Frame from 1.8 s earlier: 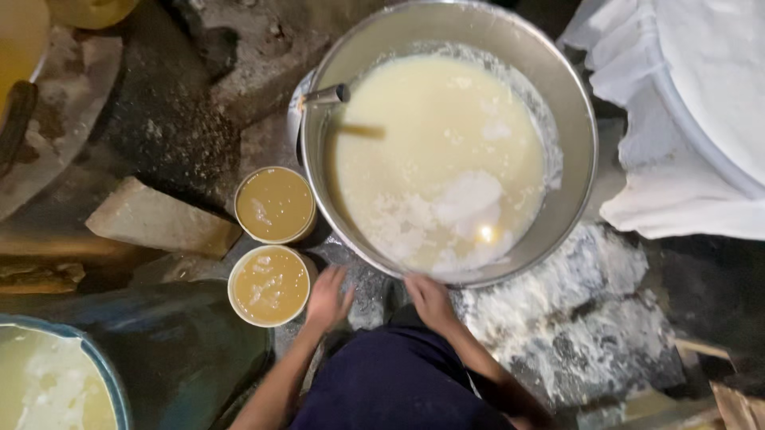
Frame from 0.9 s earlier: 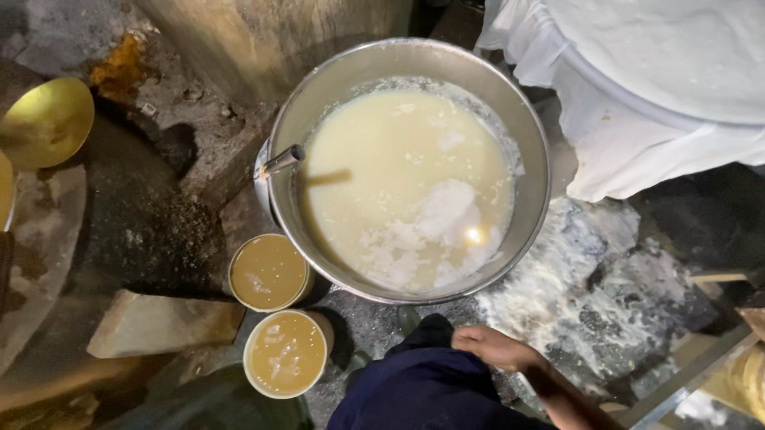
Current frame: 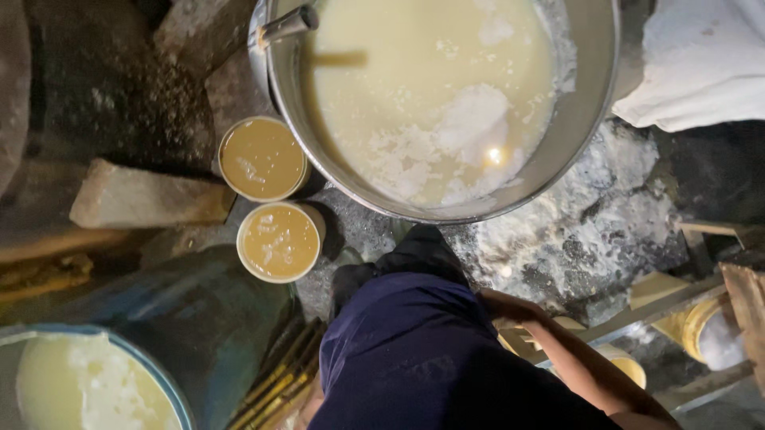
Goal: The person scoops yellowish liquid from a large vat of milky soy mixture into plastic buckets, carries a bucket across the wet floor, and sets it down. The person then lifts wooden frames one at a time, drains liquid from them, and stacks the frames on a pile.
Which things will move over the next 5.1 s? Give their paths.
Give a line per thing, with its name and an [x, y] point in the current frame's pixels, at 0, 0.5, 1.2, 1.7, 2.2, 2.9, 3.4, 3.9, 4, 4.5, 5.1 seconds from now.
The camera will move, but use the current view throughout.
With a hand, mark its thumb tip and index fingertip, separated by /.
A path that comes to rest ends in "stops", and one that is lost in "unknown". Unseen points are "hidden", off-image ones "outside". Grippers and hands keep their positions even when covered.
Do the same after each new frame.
cream plastic bucket: [280, 241] [280, 241] [280, 241] [280, 241] [280, 241] [291, 247] [304, 249] [347, 267] [350, 269] [219, 270] [88, 307]
left hand: [339, 358]/[343, 353] [347, 398]/[360, 383] [350, 398]/[355, 391] [319, 394]/[326, 397] [221, 353]/[231, 359] [223, 252]/[218, 243] [238, 266]/[232, 261] [273, 301]/[271, 298] [269, 313]/[267, 308] outside outside
right hand: [475, 321]/[472, 315] [487, 327]/[485, 321] [483, 284]/[478, 282] [434, 306]/[429, 298] [345, 277]/[357, 287] [269, 241]/[273, 231] [280, 241]/[277, 230] [315, 252]/[311, 247] [328, 250]/[323, 246] [159, 258]/[157, 250] outside

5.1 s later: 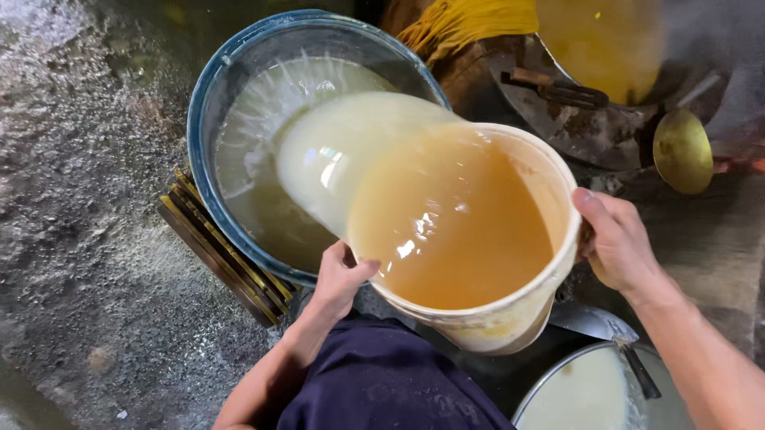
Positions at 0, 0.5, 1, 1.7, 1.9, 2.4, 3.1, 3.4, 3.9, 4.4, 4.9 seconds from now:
cream plastic bucket: [466, 229] [447, 235] [445, 238] [463, 246] [465, 243] [453, 247] [491, 283] [579, 354] outside outside outside
left hand: [376, 260]/[377, 241] [352, 265]/[361, 247] [354, 285]/[360, 260] [356, 304]/[362, 276] [356, 303]/[363, 277] [352, 285]/[365, 274] [466, 286]/[471, 266] [618, 390]/[611, 352] outside outside outside
right hand: [583, 194]/[567, 219] [526, 177]/[527, 208] [526, 192]/[528, 211] [547, 205]/[555, 226] [548, 203]/[554, 220] [543, 220]/[550, 236] [545, 349]/[531, 341] outside/[544, 410] outside outside outside

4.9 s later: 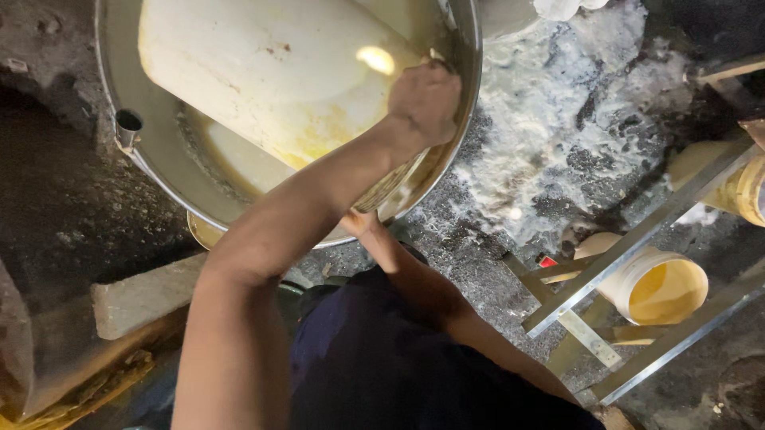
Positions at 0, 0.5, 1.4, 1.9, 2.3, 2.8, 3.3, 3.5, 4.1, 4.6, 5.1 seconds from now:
cream plastic bucket: [293, 84] [175, 143] [297, 286] [380, 237] [383, 223] stops
cream plastic bucket with brown-stained rim: [203, 232] [203, 232] [203, 232] [203, 232] hidden hidden hidden [229, 266] [248, 271] [252, 269] [240, 273]
left hand: [436, 117]/[435, 101] [380, 84]/[355, 53] [302, 307]/[284, 292] [394, 245]/[379, 224] [385, 227]/[371, 213] unknown
right hand: [351, 156]/[323, 150] [319, 166]/[286, 172] [354, 188]/[360, 178] [388, 199]/[402, 189] [419, 195]/[438, 190] [408, 185]/[427, 183] [412, 172]/[424, 170] [399, 175]/[412, 172] [385, 183]/[395, 175] [323, 276]/[318, 260] [325, 247]/[328, 241]

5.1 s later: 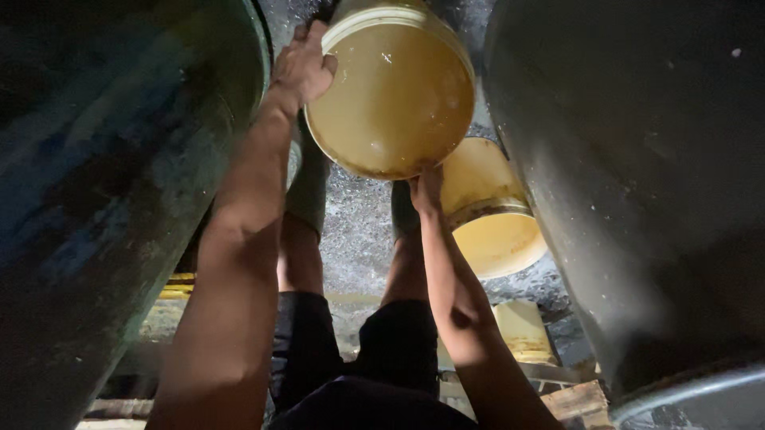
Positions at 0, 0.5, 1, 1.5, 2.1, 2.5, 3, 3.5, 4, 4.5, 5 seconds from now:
cream plastic bucket with brown-stained rim: [388, 93] [336, 119] [274, 232] hidden hidden hidden hidden hidden hidden hidden hidden
left hand: [339, 53]/[326, 18] [320, 58]/[313, 46] [302, 149]/[303, 150] [233, 369]/[226, 306] outside outside outside outside outside outside outside
right hand: [422, 136]/[426, 125] [429, 138]/[426, 129] [430, 185]/[426, 173] [548, 324]/[523, 288] unknown

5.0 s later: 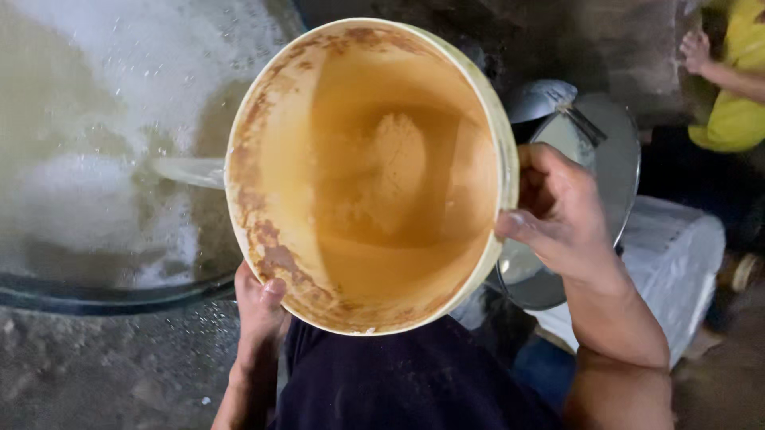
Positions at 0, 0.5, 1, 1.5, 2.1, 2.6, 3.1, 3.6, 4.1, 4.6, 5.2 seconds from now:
cream plastic bucket with brown-stained rim: [371, 177] [506, 192] [611, 236] [644, 282] [597, 245] [595, 240] [612, 253] [659, 249] [688, 188] [427, 151] [403, 133]
left hand: [273, 284]/[281, 238] [348, 197]/[323, 168] [526, 210]/[550, 147] [634, 290]/[671, 257] [555, 271]/[579, 253] [543, 275]/[562, 263] [539, 292]/[559, 281] [594, 302]/[619, 294] [697, 134]/[710, 105] [370, 160]/[366, 160] [378, 166]/[365, 160]
right hand: [499, 223]/[494, 166] [496, 191]/[477, 199] [527, 251]/[514, 231] [520, 299]/[511, 274] [497, 252]/[506, 242] [503, 245]/[507, 232] [510, 261]/[517, 262] [526, 244]/[531, 229] [569, 221]/[563, 196] [489, 223]/[498, 221] [494, 249]/[495, 240]

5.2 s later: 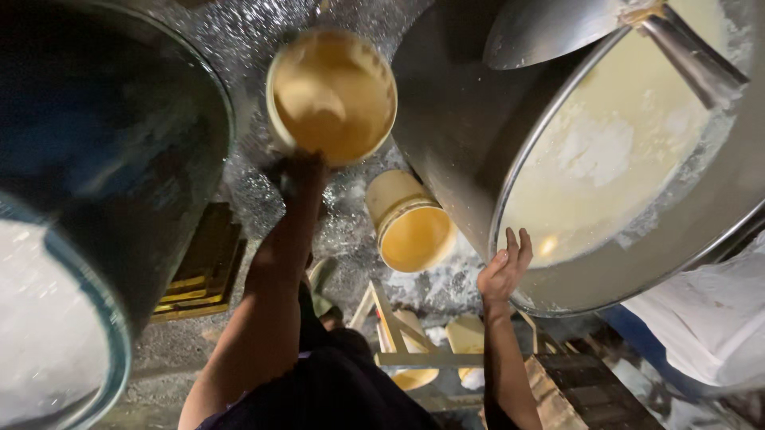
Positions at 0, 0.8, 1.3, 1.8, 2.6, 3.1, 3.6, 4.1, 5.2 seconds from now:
cream plastic bucket: [409, 223] [409, 223] [386, 217] [285, 134] [267, 110] [267, 104] [267, 104] [267, 104] hidden
cream plastic bucket with brown-stained rim: [331, 98] [359, 70] [359, 70] [359, 70] [359, 70] [359, 70] [359, 70] [359, 70] hidden
left hand: [326, 139]/[311, 131] [397, 210]/[381, 179] [353, 219]/[365, 198] [290, 178]/[280, 170] [293, 165]/[261, 161] [344, 243]/[324, 228] [374, 260]/[354, 249] [487, 226]/[455, 224] [579, 262]/[574, 232]
right hand: [503, 248]/[510, 229] [511, 277]/[518, 260] [511, 265]/[514, 251] [505, 250]/[510, 231] [499, 233]/[513, 220] [477, 274]/[498, 265] [416, 389]/[418, 383] [429, 360]/[430, 353] [593, 400]/[594, 408]

